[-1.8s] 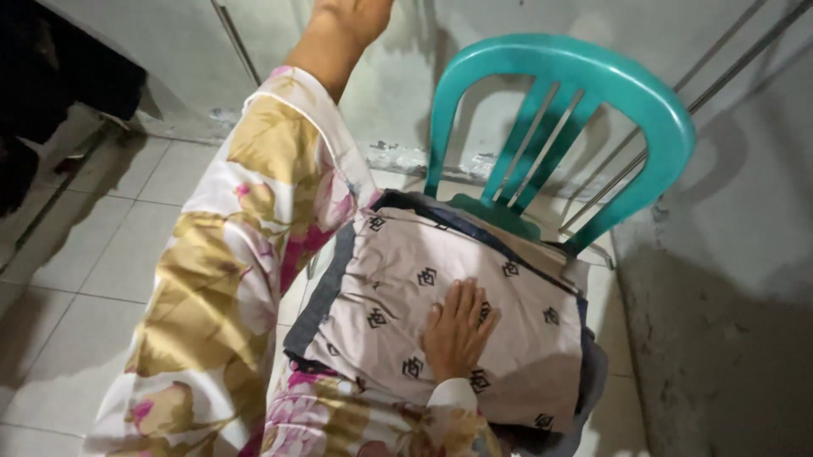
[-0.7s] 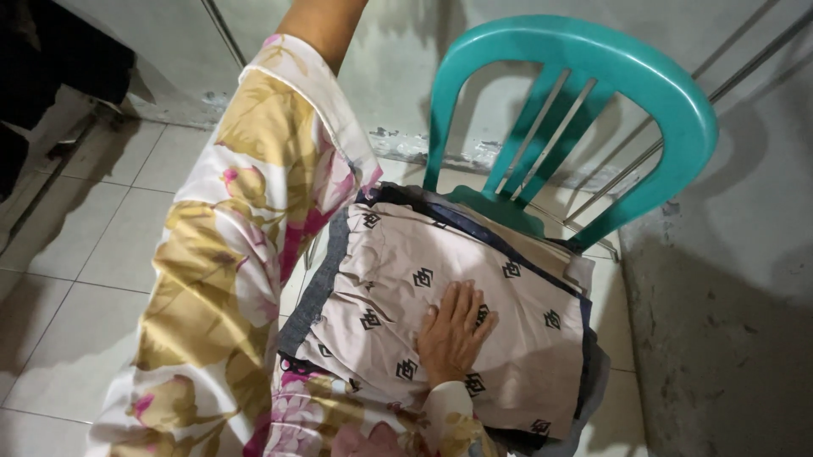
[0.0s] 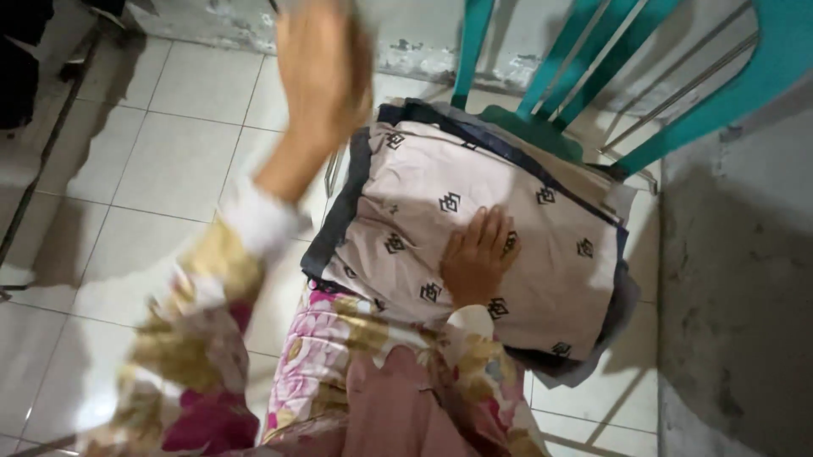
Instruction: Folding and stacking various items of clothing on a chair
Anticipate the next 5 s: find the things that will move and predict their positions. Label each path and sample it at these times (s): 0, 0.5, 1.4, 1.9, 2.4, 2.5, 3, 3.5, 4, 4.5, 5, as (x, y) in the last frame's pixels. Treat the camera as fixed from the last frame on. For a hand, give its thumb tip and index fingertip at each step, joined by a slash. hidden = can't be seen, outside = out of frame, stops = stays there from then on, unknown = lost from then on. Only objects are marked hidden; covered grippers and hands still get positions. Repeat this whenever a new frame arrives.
translucent clip hanger with red size marker: hidden (329, 201) (330, 194) (319, 190) (313, 182) (337, 192) (338, 189) (346, 185) stops
left hand: (356, 95)/(352, 97) (301, 259)/(296, 259) (314, 252)/(318, 250) (311, 256)/(313, 250) (306, 277)/(312, 264) (317, 279)/(317, 268) (326, 273)/(323, 268) (323, 272)/(318, 267) (322, 274)/(317, 265) (323, 277)/(318, 270) (322, 282)/(316, 276)
right hand: (458, 227)/(482, 207) (457, 236)/(482, 214) (359, 257)/(364, 230) (311, 272)/(293, 242) (301, 256)/(295, 251) (313, 265)/(306, 252) (312, 258)/(324, 250) (325, 256)/(330, 252) (310, 241)/(311, 248) (297, 238)/(299, 250) (292, 232)/(294, 241)

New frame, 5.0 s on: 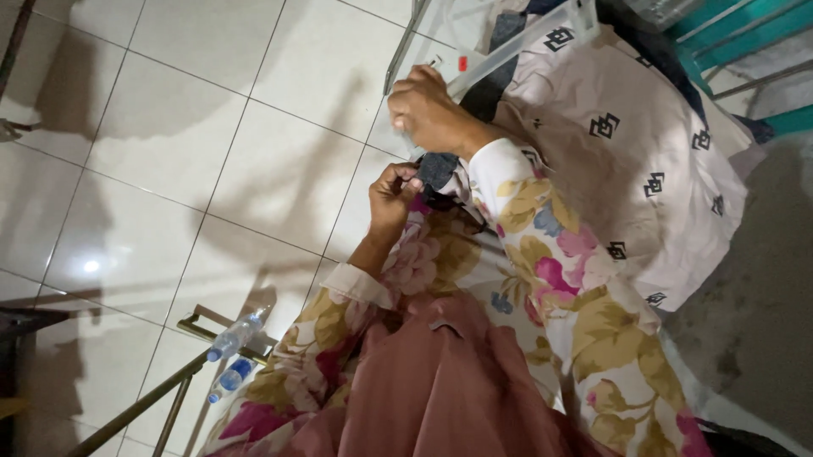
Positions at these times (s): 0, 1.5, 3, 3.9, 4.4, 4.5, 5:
pale pink patterned shorts with gray waistband: (602, 160) (607, 156) (614, 165) (612, 166) (614, 181) stops
translucent clip hanger with red size marker: (480, 70) (465, 82) (464, 90) (455, 88) (454, 92) (454, 91) (445, 93)
left hand: (419, 184)/(416, 177) (414, 150)/(422, 161) (415, 145)/(410, 164) (416, 150)/(413, 171) (421, 149)/(417, 175) (423, 149)/(418, 176) (426, 155)/(421, 179)
right hand: (399, 122)/(400, 133) (429, 146)/(430, 144) (439, 164)/(436, 160) (433, 151)/(439, 143) (424, 189)/(429, 189) (427, 188)/(431, 193) (429, 186)/(436, 193)

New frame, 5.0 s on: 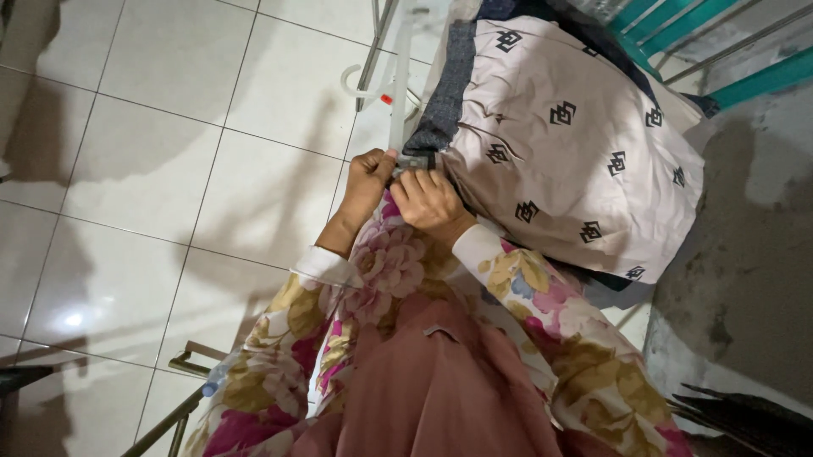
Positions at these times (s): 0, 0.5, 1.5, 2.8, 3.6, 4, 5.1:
pale pink patterned shorts with gray waistband: (563, 147) (565, 144) (559, 133) stops
translucent clip hanger with red size marker: (401, 91) (428, 93) (405, 77) (415, 93) (414, 92) (414, 94) (417, 110)
left hand: (394, 152)/(392, 176) (397, 157)/(394, 176) (375, 160)/(380, 133) (491, 50)/outside (468, 40)/(477, 21) (483, 15)/(481, 20) (494, 10)/(490, 12)
right hand: (397, 178)/(406, 185) (387, 178)/(394, 191) (465, 8)/outside (498, 41)/(502, 33) (523, 48)/(523, 36) (519, 41)/(531, 48) (517, 51)/(531, 42)

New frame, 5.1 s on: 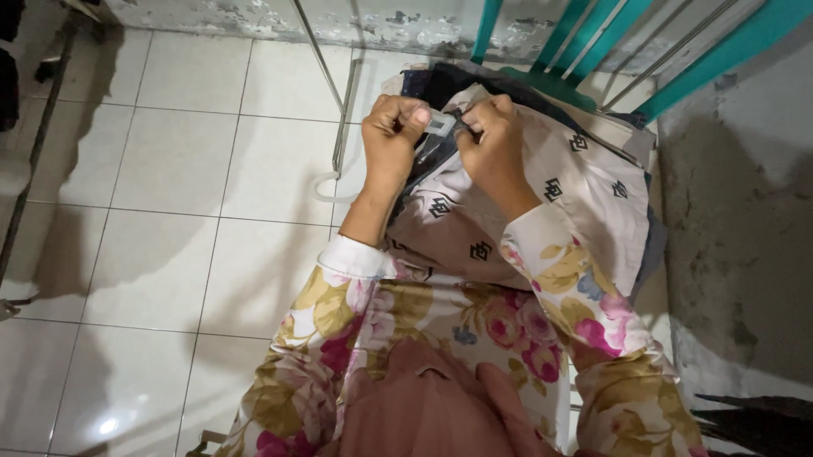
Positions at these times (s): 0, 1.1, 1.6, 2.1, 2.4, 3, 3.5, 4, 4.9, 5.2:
translucent clip hanger with red size marker: (381, 197) (333, 187) (310, 173) (343, 185) (346, 196) (343, 202) (347, 207) (356, 178) (393, 179) (393, 179)
left hand: (429, 111)/(426, 113) (332, 92)/(336, 107) (326, 94)/(330, 108) (376, 91)/(374, 107) (390, 101)/(388, 118) (398, 110)/(398, 127) (406, 119)/(406, 128) (368, 98)/(369, 91) (446, 138)/(442, 122) (484, 145)/(474, 107)
right hand: (459, 135)/(467, 127) (421, 127)/(418, 123) (386, 119)/(389, 108) (418, 112)/(424, 103) (424, 113)/(426, 110) (431, 118)/(437, 118) (432, 118)/(437, 114) (475, 118)/(473, 111) (494, 179)/(518, 142) (578, 166)/(583, 160)

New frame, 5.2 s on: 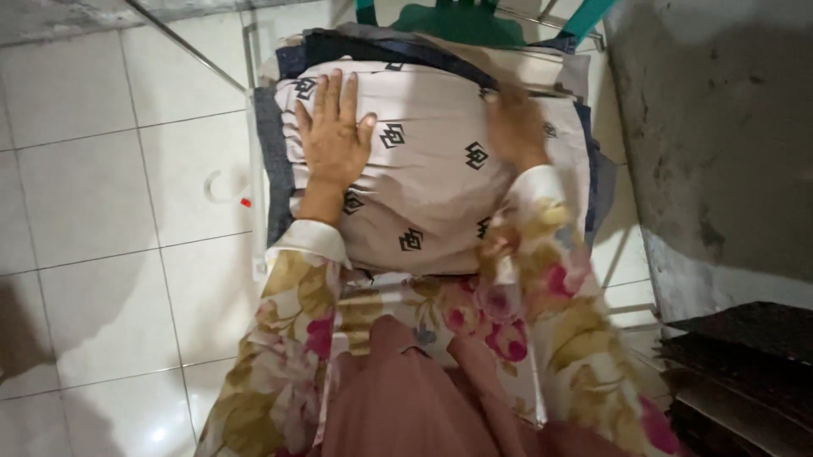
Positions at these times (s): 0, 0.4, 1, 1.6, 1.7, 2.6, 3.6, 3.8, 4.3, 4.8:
pale pink patterned shorts with gray waistband: (426, 169) (426, 169) (426, 169) (442, 152) (442, 147) (490, 123) (446, 163) (446, 163) (451, 148) (445, 152)
translucent clip hanger with red size marker: (258, 190) (258, 190) (281, 202) (283, 187) (280, 181) (210, 91) (281, 163) stops
left hand: (374, 112)/(350, 73) (414, 149)/(396, 123) (324, 255)/(306, 236) (304, 246)/(277, 244) (286, 245)/(274, 251) (255, 195)/(249, 200) (380, 194)/(361, 158) (354, 150)/(343, 134) (359, 38)/(351, 25) (448, 105)/(430, 60)
right hand: (485, 102)/(490, 94) (417, 166)/(420, 127) (567, 200)/(570, 190) (482, 350)/(484, 351) (474, 346)/(480, 346) (723, 116)/(724, 109) (520, 200)/(524, 182) (571, 152)/(572, 152) (550, 71)/(553, 67) (542, 106)/(540, 90)

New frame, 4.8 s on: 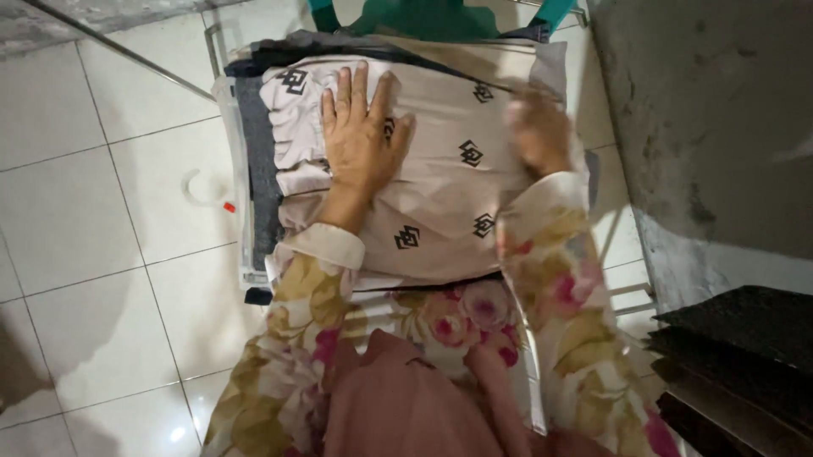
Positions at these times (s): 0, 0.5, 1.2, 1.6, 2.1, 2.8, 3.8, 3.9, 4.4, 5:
pale pink patterned shorts with gray waistband: (419, 171) (419, 171) (419, 171) (419, 171) (419, 171) (419, 177) (705, 154) (695, 181) outside hidden
translucent clip hanger with red size marker: (241, 188) (241, 188) (241, 188) (241, 188) (268, 183) (257, 186) outside outside outside hidden
left hand: (411, 124)/(388, 79) (418, 172)/(415, 135) (397, 260)/(396, 226) (325, 281)/(314, 257) (285, 248)/(265, 239) (283, 249)/(278, 235) (279, 249)/(272, 226) (280, 245)/(272, 224) (280, 246)/(273, 224) (324, 239)/(317, 217)
right hand: (515, 112)/(512, 94) (427, 169)/(433, 132) (442, 221)/(438, 187) (498, 206)/(523, 183) (428, 202)/(443, 170) (294, 288)/(276, 236) outside outside outside (656, 172)/(711, 161)

